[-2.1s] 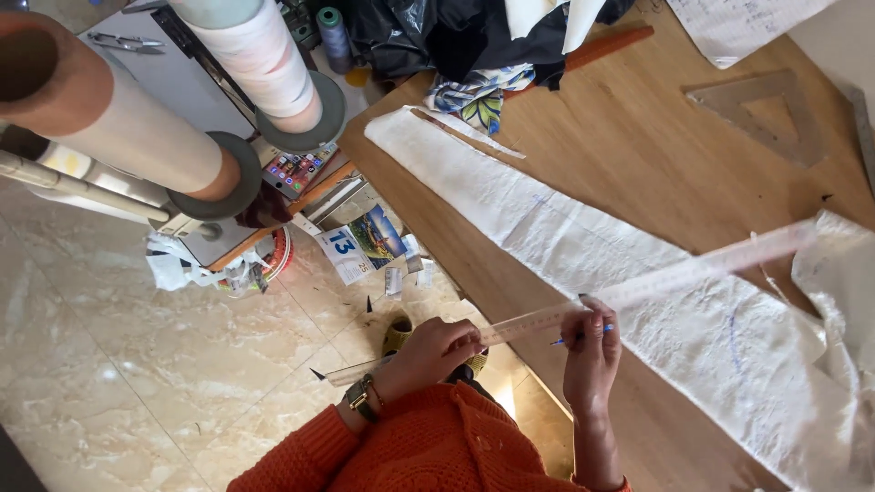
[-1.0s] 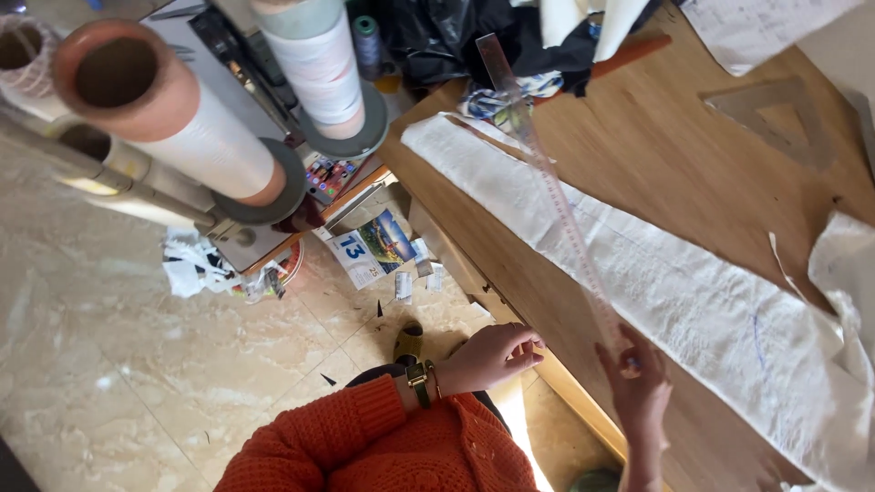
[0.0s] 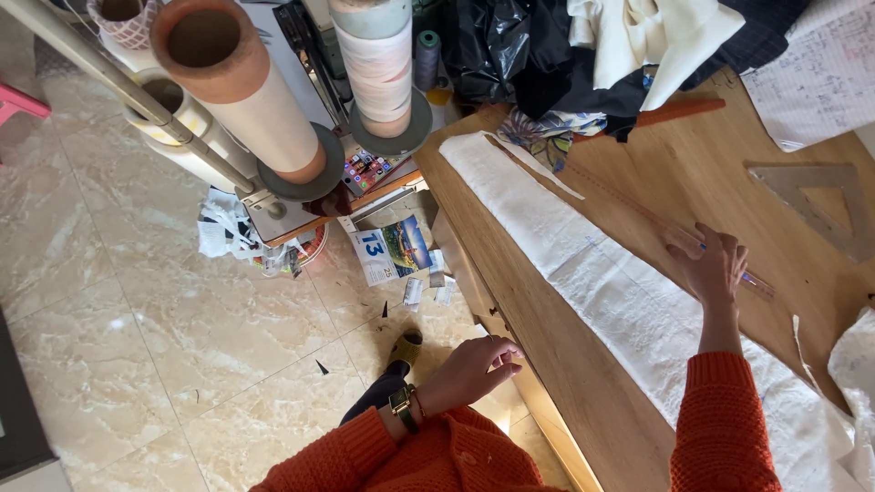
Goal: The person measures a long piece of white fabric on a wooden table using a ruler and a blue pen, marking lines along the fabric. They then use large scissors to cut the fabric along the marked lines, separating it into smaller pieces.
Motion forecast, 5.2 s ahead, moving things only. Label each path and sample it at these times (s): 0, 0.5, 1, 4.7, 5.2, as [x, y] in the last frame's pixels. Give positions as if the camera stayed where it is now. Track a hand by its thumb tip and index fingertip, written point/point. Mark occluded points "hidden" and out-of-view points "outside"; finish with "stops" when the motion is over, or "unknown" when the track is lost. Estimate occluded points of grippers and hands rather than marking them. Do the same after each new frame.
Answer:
long transparent ruler: [636, 208] [618, 200] stops
blue pen: [725, 264] [657, 230] [639, 256] stops
left hand: [519, 365]/[522, 358] [511, 363]/[514, 355] [527, 372]/[538, 358] [566, 393]/[585, 347] [560, 393]/[583, 351]
right hand: [669, 248]/[695, 225] [641, 234]/[654, 213] [611, 399]/[644, 385] unknown

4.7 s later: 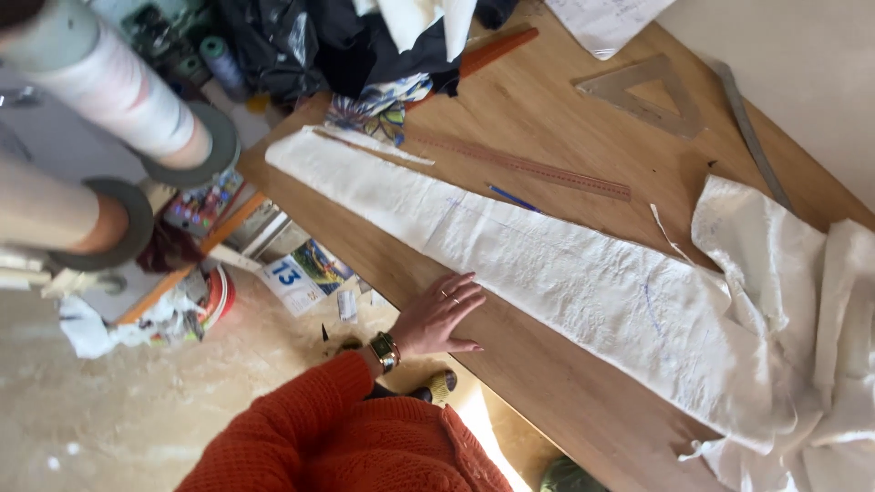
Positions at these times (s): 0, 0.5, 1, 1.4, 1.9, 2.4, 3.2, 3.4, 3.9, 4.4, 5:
large black scissors: hidden hidden hidden [655, 473] [439, 382] [461, 395] [410, 387] [405, 388] [414, 387] [380, 345] [365, 310]
left hand: [480, 349]/[484, 300] [475, 351]/[485, 304] [474, 352]/[483, 303] [470, 350]/[480, 301] [411, 366]/[443, 373] [395, 348]/[413, 343] [389, 274]/[391, 230] [389, 270]/[389, 229] [390, 263]/[393, 222] [387, 253]/[394, 216] [384, 254]/[392, 214]

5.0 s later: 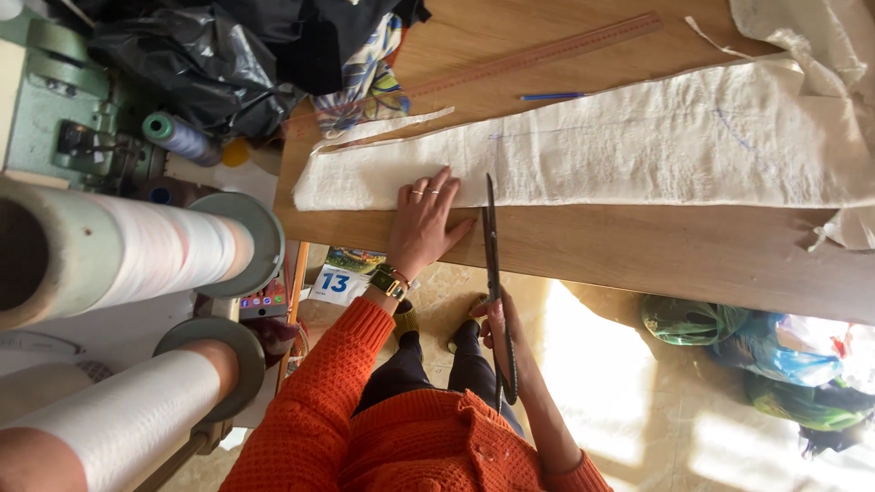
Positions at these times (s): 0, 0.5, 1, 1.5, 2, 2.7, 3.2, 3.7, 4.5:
large black scissors: [495, 287] [490, 286] [487, 287] [489, 276] [485, 269] [485, 269] [485, 252] [482, 244] [481, 229]
left hand: [471, 225]/[457, 183] [470, 225]/[457, 185] [471, 223]/[456, 183] [471, 218]/[456, 181] [471, 218]/[455, 181] [470, 217]/[455, 180] [454, 208]/[456, 179] [453, 203]/[456, 178] [448, 198]/[455, 180]
right hand: [493, 301]/[488, 284] [488, 302]/[486, 285] [483, 302]/[481, 285] [485, 287]/[485, 273] [481, 280]/[484, 270] [485, 281]/[478, 273] [482, 260]/[477, 255] [483, 252]/[473, 250] [482, 236]/[470, 237]

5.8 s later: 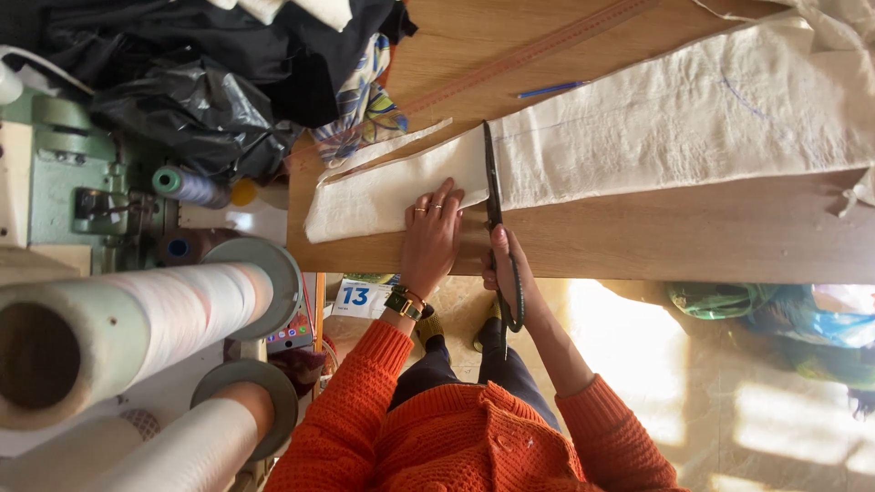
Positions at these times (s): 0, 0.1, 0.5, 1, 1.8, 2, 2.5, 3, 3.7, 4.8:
large black scissors: [496, 223] [498, 228] [540, 276] [744, 355] [714, 283] [721, 281] [810, 287] outside outside outside
small tapered white fabric piece: [398, 191] [398, 191] [385, 180] [366, 179] [350, 187] stops
left hand: [459, 213]/[461, 196] [459, 213]/[461, 195] [450, 205]/[448, 174] [453, 199]/[441, 161] [613, 190]/[619, 148] [650, 188]/[651, 146] [743, 203]/[751, 158] [812, 191]/[831, 144] [798, 203]/[850, 159] [823, 212]/[846, 156]
right hand: [499, 227]/[484, 228] [506, 234]/[486, 233] [559, 288]/[530, 278] [766, 374]/[715, 357] [734, 306]/[692, 303] [740, 302]/[698, 302] [843, 302]/[782, 290] outside/[868, 290] outside/[859, 224] outside/[840, 231]

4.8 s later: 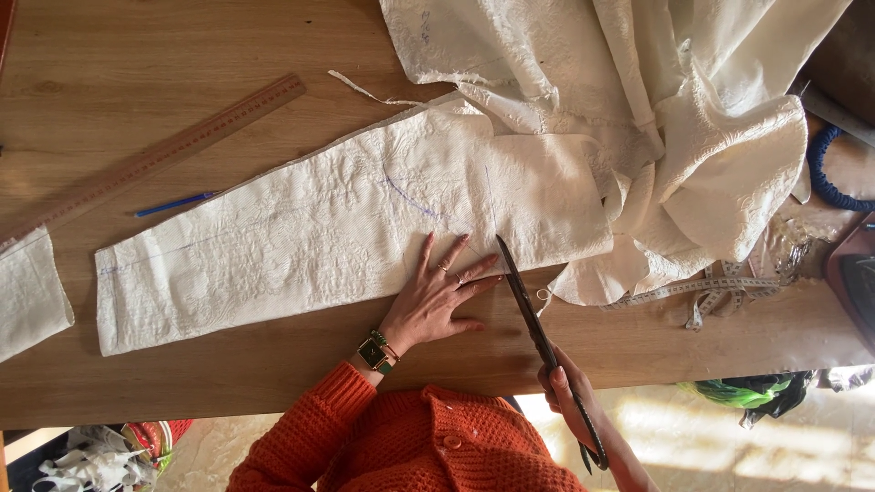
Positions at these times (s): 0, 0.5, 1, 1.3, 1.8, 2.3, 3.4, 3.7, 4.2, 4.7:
large black scissors: [547, 351] [555, 348] [555, 318] [559, 310] [563, 305] [548, 281] [553, 270] [546, 260] [551, 252] [552, 244]
left hand: [487, 331]/[503, 271] [485, 335]/[503, 271] [484, 343]/[503, 272] [486, 342]/[503, 273] [430, 241]/[417, 214] [435, 243]/[413, 199] stops
right hand: [557, 370]/[533, 338] [565, 366]/[540, 342] [566, 340]/[542, 310] [569, 329]/[548, 297] [575, 329]/[552, 295] [566, 304]/[532, 284] [569, 288]/[537, 264] [558, 270]/[533, 247] [559, 262]/[540, 250] [555, 258]/[534, 241]

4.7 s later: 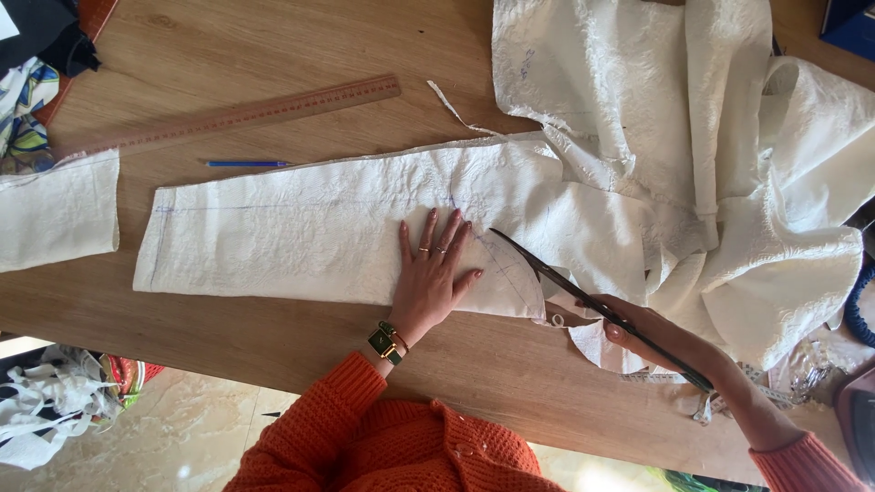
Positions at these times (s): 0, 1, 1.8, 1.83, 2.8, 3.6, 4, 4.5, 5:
large black scissors: [595, 305] [577, 290] [561, 290] [559, 289] [533, 294] [512, 298] [504, 298] [522, 292] [538, 252]
long white fabric with blue markings: [361, 230] [361, 230] [361, 230] [361, 230] [361, 230] [361, 230] [361, 230] [361, 230] [341, 255]
left hand: [480, 271]/[469, 223] [481, 271]/[461, 219] [481, 271]/[457, 217] [481, 271]/[457, 217] [481, 269]/[455, 216] [468, 268]/[454, 216] [465, 269]/[454, 216] [474, 275]/[452, 222] [461, 312]/[448, 255]
right hand: [598, 320]/[575, 296] [579, 308]/[563, 284] [564, 306]/[550, 286] [562, 307]/[549, 286] [528, 310]/[528, 297] [504, 306]/[499, 300] [498, 310]/[493, 306] [530, 314]/[509, 315] [552, 268]/[534, 256]

